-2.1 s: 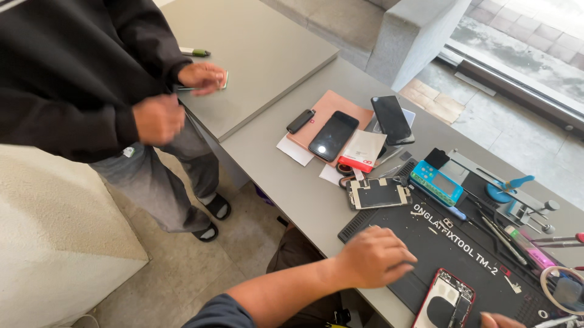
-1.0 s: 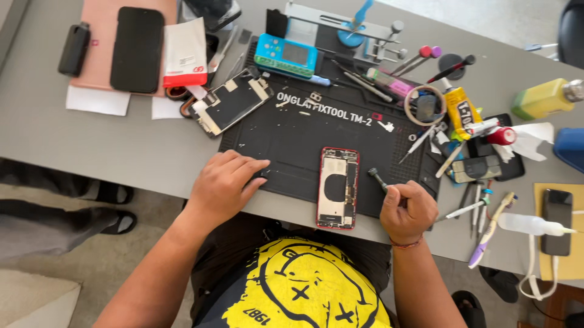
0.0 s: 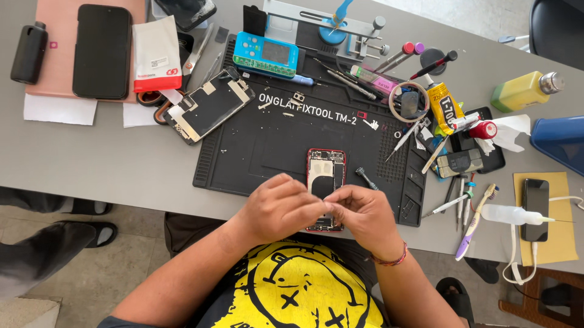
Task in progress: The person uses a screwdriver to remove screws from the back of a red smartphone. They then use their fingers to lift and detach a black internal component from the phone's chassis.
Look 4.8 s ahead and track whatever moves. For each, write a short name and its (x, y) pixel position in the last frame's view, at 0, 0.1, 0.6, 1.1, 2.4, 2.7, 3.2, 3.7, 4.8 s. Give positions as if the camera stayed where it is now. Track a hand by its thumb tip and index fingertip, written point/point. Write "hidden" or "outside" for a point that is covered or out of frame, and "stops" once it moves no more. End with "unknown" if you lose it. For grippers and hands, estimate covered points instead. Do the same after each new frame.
left hand: (323, 212)/(328, 206) (323, 200)/(319, 177) (313, 181)/(312, 160) (311, 182)/(312, 162) (310, 180)/(311, 163) (311, 181)/(312, 157) (314, 181)/(313, 157) stops
right hand: (326, 207)/(326, 202) (336, 183)/(337, 181) (323, 151)/(323, 150) (317, 145)/(317, 145) (317, 151)/(318, 150) (339, 145)/(335, 141) (336, 161)/(323, 157) (340, 163)/(324, 157) (348, 158)/(332, 153)

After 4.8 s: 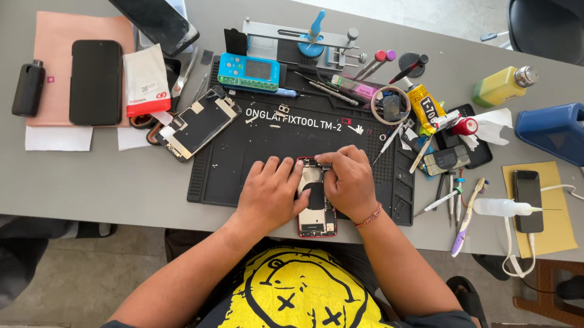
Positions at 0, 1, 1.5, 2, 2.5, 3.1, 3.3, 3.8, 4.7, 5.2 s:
left hand: (307, 190)/(301, 164) (308, 191)/(306, 165) (312, 190)/(308, 168) (314, 194)/(306, 165) (308, 192)/(303, 167) (311, 193)/(302, 167) (313, 197)/(302, 165) (315, 195)/(309, 167) (316, 203)/(303, 166) (314, 201)/(302, 165)
right hand: (335, 165)/(319, 162) (319, 175)/(317, 182) (321, 175)/(316, 180) (324, 171)/(324, 178) (319, 172)/(317, 181) (320, 171)/(318, 181) (319, 173)/(316, 183) (481, 208)/(465, 192) (442, 199)/(447, 200) (453, 183)/(463, 186)

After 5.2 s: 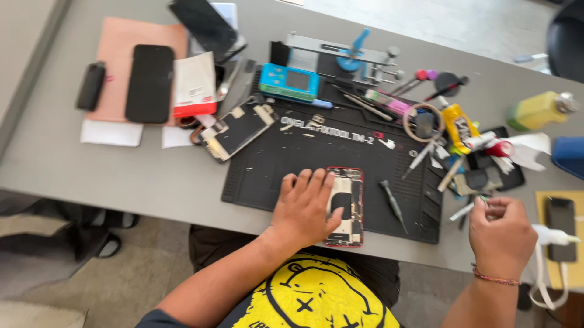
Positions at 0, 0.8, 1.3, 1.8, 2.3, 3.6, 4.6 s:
dark gray precision screwdriver: (393, 204) (400, 179) (362, 137) (366, 142) (361, 143) (410, 137) (443, 191)
right hand: (480, 203)/(490, 207) (398, 197)/(409, 168) (359, 141)/(386, 116) (365, 143)/(391, 125) (362, 144)/(384, 130) (421, 138)/(447, 129) (450, 185)/(470, 165)

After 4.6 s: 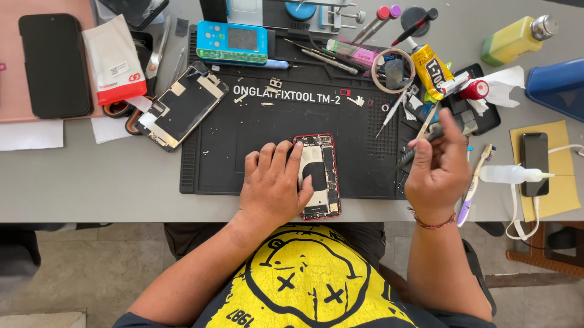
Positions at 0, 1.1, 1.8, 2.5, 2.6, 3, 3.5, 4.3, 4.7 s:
dark gray precision screwdriver: (417, 149) (456, 174) (437, 167) stops
silver screwdriver with green cap: (442, 161) (442, 161) (466, 141) (259, 108) (258, 109) (270, 107) (345, 139) stops
left hand: (308, 177)/(299, 145) (311, 175)/(304, 146) (305, 179)/(294, 144) (304, 181)/(294, 155) (305, 180)/(295, 155) (304, 179)/(295, 151) (304, 159)/(300, 148) (304, 153)/(300, 147) (303, 153)/(300, 148)
right hand: (425, 140)/(445, 114) (442, 169)/(448, 169) (482, 130)/(468, 149) (269, 104)/(278, 94) (269, 104)/(277, 94) (280, 103)/(291, 91) (357, 129)/(370, 109) (344, 132)/(359, 115) (347, 134)/(363, 116)

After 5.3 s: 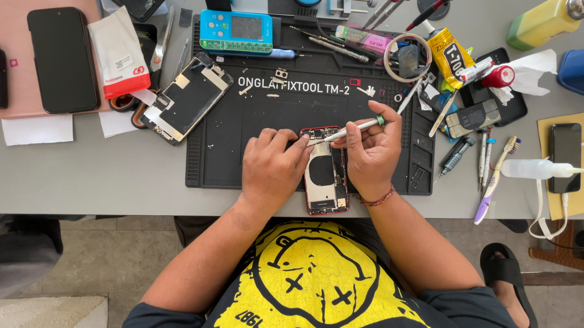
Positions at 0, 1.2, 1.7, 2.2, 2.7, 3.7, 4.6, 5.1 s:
silver screwdriver with green cap: (349, 131) (349, 132) (375, 132) (372, 132) (355, 126) (354, 128) (325, 143) (320, 146)
left hand: (308, 145)/(306, 140) (311, 147)/(306, 140) (310, 147)/(305, 140) (309, 148)/(305, 140) (310, 148)/(306, 140) (310, 149)/(305, 139) (311, 157)/(307, 138) (308, 155)/(303, 139)
right hand: (355, 126)/(373, 106) (357, 127)/(374, 106) (377, 131)/(404, 109) (374, 132)/(395, 109) (348, 129)/(349, 100) (342, 135)/(351, 99) (335, 144)/(318, 126) (332, 146)/(315, 131)

